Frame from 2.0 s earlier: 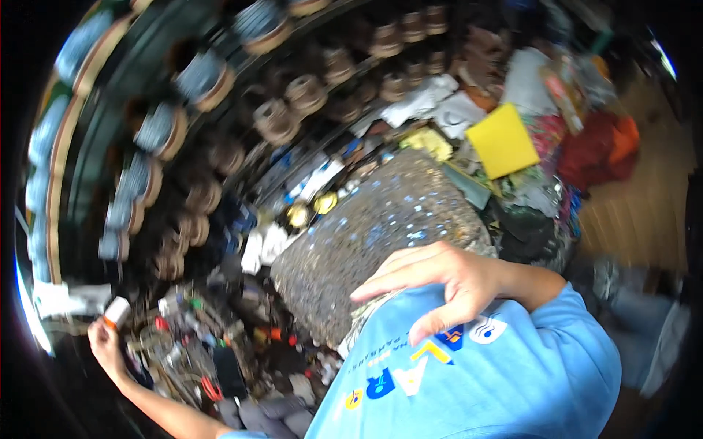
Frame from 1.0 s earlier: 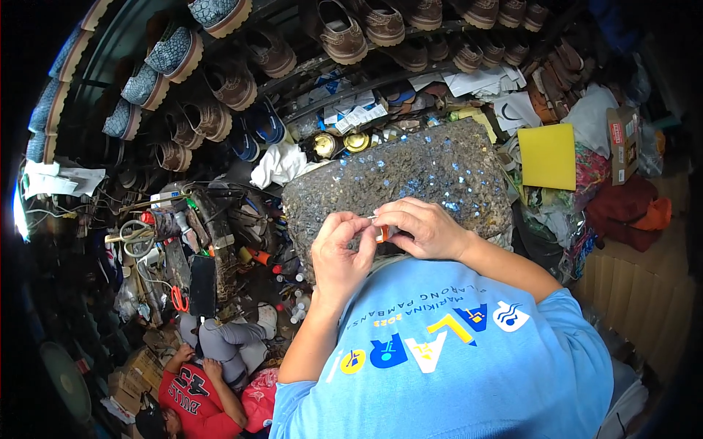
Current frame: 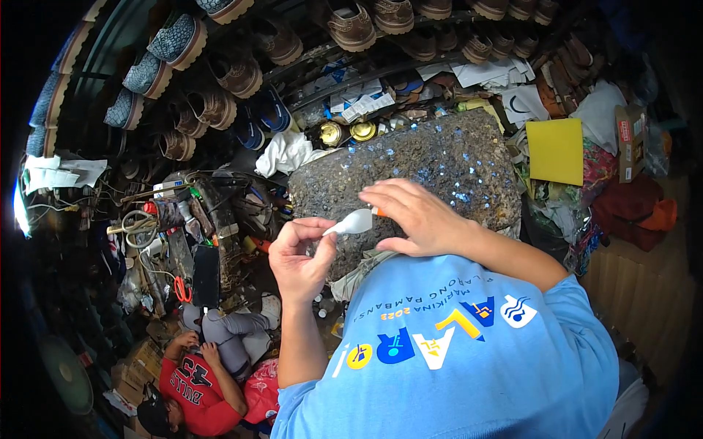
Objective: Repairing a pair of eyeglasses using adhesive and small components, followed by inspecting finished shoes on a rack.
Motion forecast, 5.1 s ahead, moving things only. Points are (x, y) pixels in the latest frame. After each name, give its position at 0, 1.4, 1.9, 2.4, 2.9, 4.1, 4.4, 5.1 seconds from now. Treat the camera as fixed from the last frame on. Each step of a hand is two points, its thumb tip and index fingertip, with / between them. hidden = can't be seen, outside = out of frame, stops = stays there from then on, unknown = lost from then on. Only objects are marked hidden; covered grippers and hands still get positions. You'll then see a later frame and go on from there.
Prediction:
small white glue bottle: (354, 223) (374, 219) hidden hidden hidden (327, 238) stops
tiny glue nozzle tip: hidden (328, 236) (345, 223) (369, 205) (372, 201) hidden hidden hidden
grey-handled metal scissors: (141, 227) (141, 227) (141, 227) (141, 227) (141, 227) (144, 220) (125, 224) (370, 215)
left hand: (333, 234)/(322, 234) (333, 236)/(324, 224) (344, 236)/(338, 228) (363, 212)/(359, 202) (370, 212)/(350, 190) (139, 234)/(141, 219) (102, 254)/(102, 236) (369, 247)/(351, 198)
right hand: (383, 243)/(365, 198) (374, 231)/(362, 216) (382, 225)/(379, 223) (378, 204)/(370, 208) (380, 208)/(376, 212) (379, 205)/(378, 209) (381, 203)/(376, 208) (379, 215)/(362, 204)

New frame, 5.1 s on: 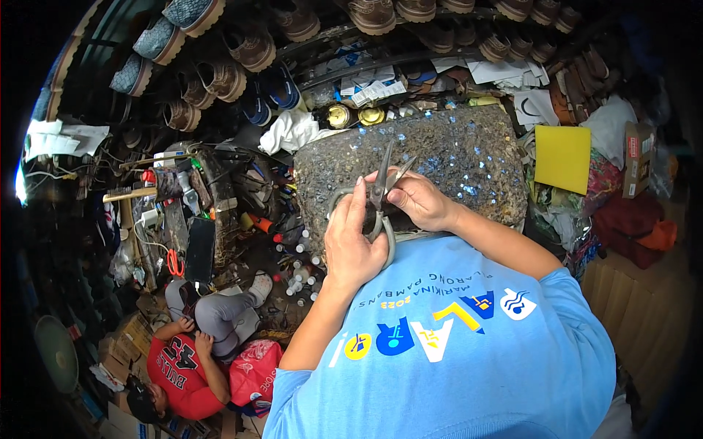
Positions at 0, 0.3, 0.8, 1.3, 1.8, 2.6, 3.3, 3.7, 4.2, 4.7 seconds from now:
tiny glue nozzle tip: hidden hidden hidden hidden hidden hidden (368, 213) (364, 229) hidden hidden
grey-handled metal scissors: (376, 198) (374, 199) (371, 203) (372, 201) (367, 206) (330, 176) stops
left hand: (372, 230)/(359, 178) (370, 235)/(355, 183) (367, 238)/(346, 186) (370, 236)/(350, 185) (362, 243)/(342, 190) (353, 206)/(352, 193) (359, 212)/(350, 217) (356, 228)/(349, 235) (340, 228)/(339, 220) (339, 215)/(335, 203)
right hand: (386, 197)/(369, 185) (383, 199)/(364, 186) (380, 201)/(365, 184) (378, 200)/(365, 186) (377, 203)/(370, 181) (378, 206)/(377, 199) (368, 223)/(372, 213) (367, 237)/(370, 226) (388, 210)/(381, 210) (390, 207)/(388, 207)

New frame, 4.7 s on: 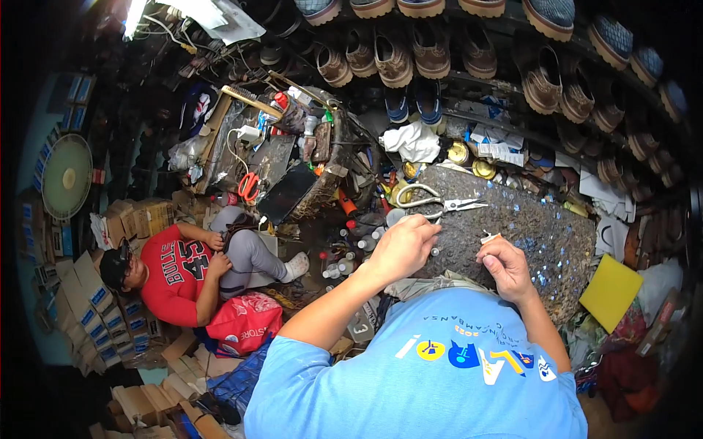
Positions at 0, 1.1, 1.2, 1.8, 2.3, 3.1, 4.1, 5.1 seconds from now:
red-handled scissors: (249, 184) (249, 184) (250, 183) (254, 179) (286, 208) (460, 251) (464, 255) (454, 263)
left hand: (436, 241)/(438, 229) (336, 170)/(334, 168) (260, 160)/(257, 159) (250, 187)/(248, 174) (292, 217)/(283, 188) (440, 273)/(461, 230) (443, 280)/(466, 242) (441, 292)/(464, 245)
right hand: (483, 259)/(481, 258) (493, 256)/(489, 254) (492, 254)/(490, 253) (485, 254)/(481, 253) (482, 254)/(476, 248) (485, 256)/(470, 235) (484, 257)/(469, 244) (480, 282)/(475, 219)

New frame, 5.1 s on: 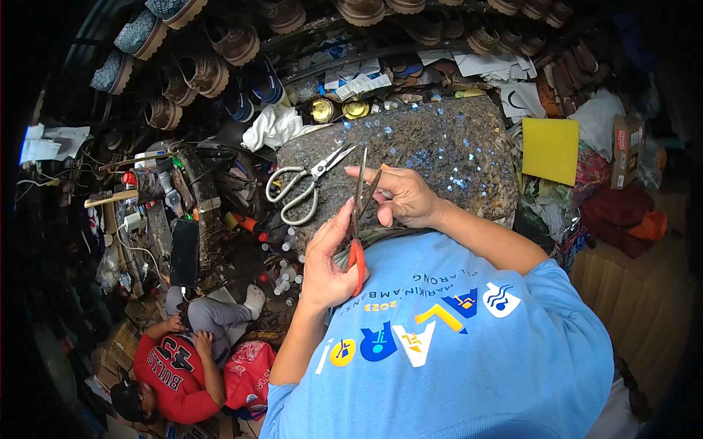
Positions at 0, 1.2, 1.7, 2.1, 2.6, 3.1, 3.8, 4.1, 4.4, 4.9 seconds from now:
small white glue bottle: (304, 233) (304, 233) (304, 233) (304, 233) (304, 233) (363, 220) (445, 201) (449, 207) stops
red-handled scissors: (356, 223) (333, 225) (331, 227) (198, 283) (166, 270) hidden hidden hidden hidden hidden
left hand: (360, 259)/(351, 201) (342, 256)/(320, 207) (341, 258)/(320, 211) (205, 299)/(190, 281) (164, 268)/(157, 263) (302, 234)/(285, 215) (450, 210)/(449, 192) (452, 217)/(455, 197) stops
right hand: (385, 231)/(348, 169) (366, 197)/(371, 187) (355, 206)/(356, 199) (369, 197)/(371, 195) (358, 197)/(360, 191) (369, 190)/(356, 177) (441, 287)/(441, 248) (533, 340)/(537, 323) (626, 386)/(635, 395) (635, 375)/(641, 375)

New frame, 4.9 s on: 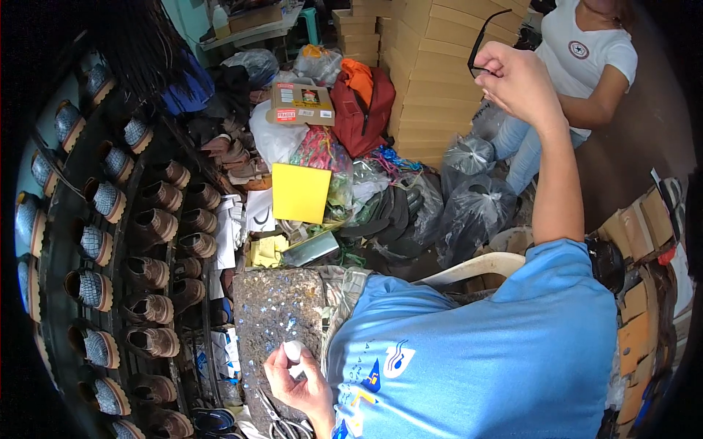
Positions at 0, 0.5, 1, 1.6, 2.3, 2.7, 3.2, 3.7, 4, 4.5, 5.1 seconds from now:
small white glue bottle: (293, 352) (286, 356) (297, 355) (326, 344) (315, 347) (314, 354) (310, 359) (319, 367) (320, 372) (302, 371) (299, 370)
black-framed eyeglasses: (477, 66) (404, 75) (325, 275) (330, 320) (329, 321) (325, 319) (320, 320) (331, 329) (330, 332) (292, 321) (284, 330)
left hand: (301, 353)/(287, 347) (293, 355)/(280, 352) (307, 357)/(287, 347) (332, 348)/(315, 330) (320, 353)/(303, 336) (319, 358)/(299, 341) (313, 363)/(294, 346) (321, 372)/(301, 353) (321, 377)/(304, 358) (306, 374)/(285, 360) (299, 369)/(280, 360)
right hand: (480, 78)/(479, 66) (415, 72)/(412, 61) (325, 266)/(310, 250) (332, 321)/(315, 308) (335, 326)/(305, 308) (328, 320)/(300, 306) (320, 320)/(293, 309) (337, 320)/(300, 324) (342, 330)/(294, 334) (319, 335)/(278, 329) (304, 345)/(269, 336)

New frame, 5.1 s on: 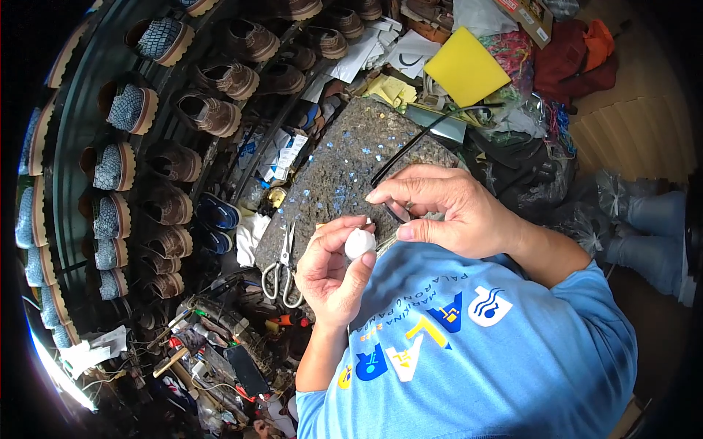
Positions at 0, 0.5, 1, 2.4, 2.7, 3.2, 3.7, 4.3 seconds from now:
small white glue bottle: (359, 245) (357, 242) (357, 244) (368, 258) (374, 261) (375, 266) (383, 273) (385, 272)
black-framed eyeglasses: (398, 209) (410, 207) (417, 222) (420, 237) (422, 240) (419, 254) (423, 256) (425, 254)
left hand: (370, 255)/(358, 231) (369, 254)/(355, 230) (366, 254)/(351, 222) (374, 271)/(367, 239) (378, 274)/(373, 243) (382, 279)/(376, 248) (387, 285)/(384, 254) (391, 286)/(389, 254)
right hand: (402, 239)/(374, 201) (411, 232)/(381, 192) (420, 205)/(379, 189) (404, 216)/(386, 220) (404, 217)/(389, 223) (415, 230)/(386, 224) (429, 242)/(388, 231) (432, 250)/(399, 235)

